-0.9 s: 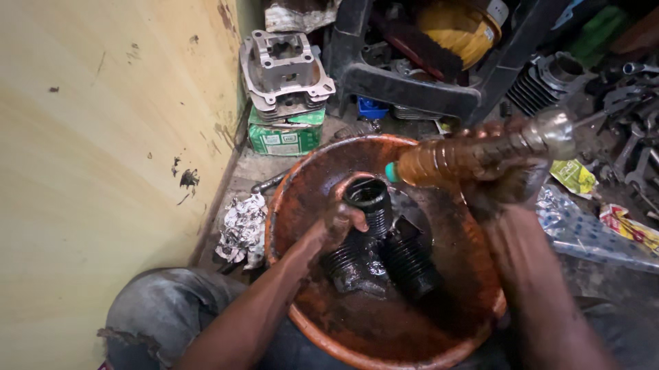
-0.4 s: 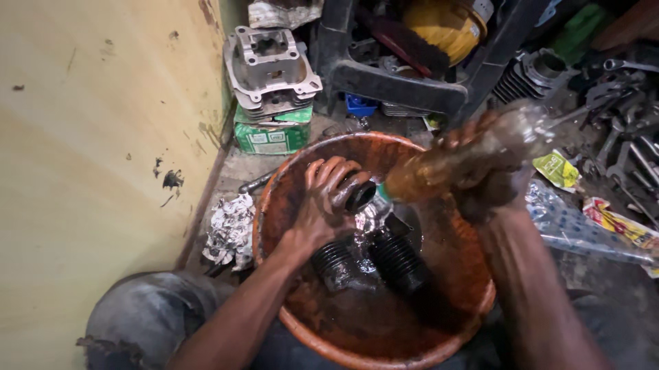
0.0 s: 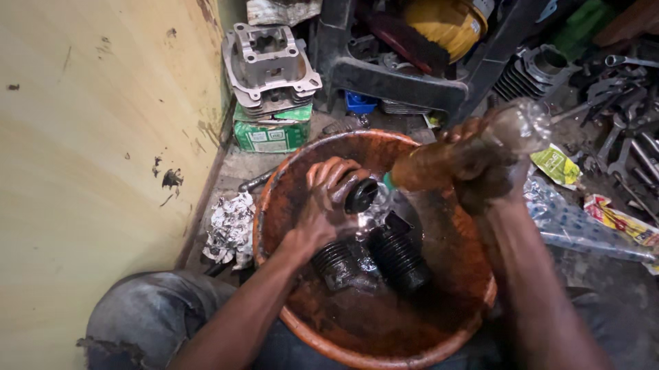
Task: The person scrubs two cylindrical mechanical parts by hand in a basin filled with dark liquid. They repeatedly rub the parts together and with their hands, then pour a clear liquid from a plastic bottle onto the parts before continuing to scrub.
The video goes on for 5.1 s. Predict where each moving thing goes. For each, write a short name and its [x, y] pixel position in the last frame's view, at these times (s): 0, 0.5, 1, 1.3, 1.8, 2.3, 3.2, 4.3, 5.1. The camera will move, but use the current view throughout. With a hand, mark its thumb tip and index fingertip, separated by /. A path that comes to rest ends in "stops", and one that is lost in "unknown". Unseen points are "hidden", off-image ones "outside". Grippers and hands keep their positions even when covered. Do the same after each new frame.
plastic bottle of amber liquid with teal cap: [468, 150] [465, 152] [473, 150] [472, 149] [461, 130] [384, 118] [239, 143] stops
black ribbed rubber boot: [353, 195] [350, 196] [350, 193] [349, 192] [346, 185] [326, 195] [312, 174] [415, 156] [380, 187]
left hand: [369, 216]/[364, 174] [364, 208]/[363, 174] [361, 212]/[360, 171] [359, 220]/[357, 171] [342, 160]/[352, 166] [315, 166]/[324, 163] [327, 180]/[313, 151] [314, 158]/[321, 165] [323, 173]/[329, 174]
right hand: [500, 113]/[489, 128] [497, 117]/[489, 127] [494, 122]/[497, 129] [505, 116]/[496, 128] [480, 127]/[466, 119] [391, 88]/[362, 104] [278, 120]/[282, 122] [373, 182]/[396, 150] [365, 191]/[395, 159]

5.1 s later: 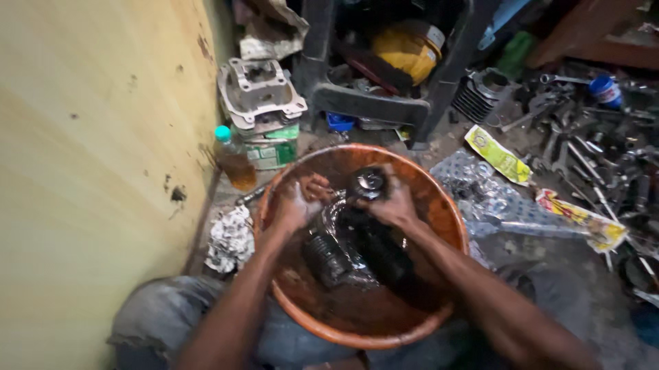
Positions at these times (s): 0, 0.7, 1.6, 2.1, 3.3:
black ribbed rubber boot: [368, 187] [357, 190] [367, 167] [367, 176] [364, 185]
left hand: [316, 180]/[321, 182] [360, 189]/[352, 181] [360, 165]/[368, 149] [361, 178]/[362, 159] [378, 172]/[355, 153]
right hand: [355, 191]/[379, 163] [353, 211]/[352, 167] [382, 166]/[369, 147] [376, 176]/[370, 157] [376, 171]/[370, 155]

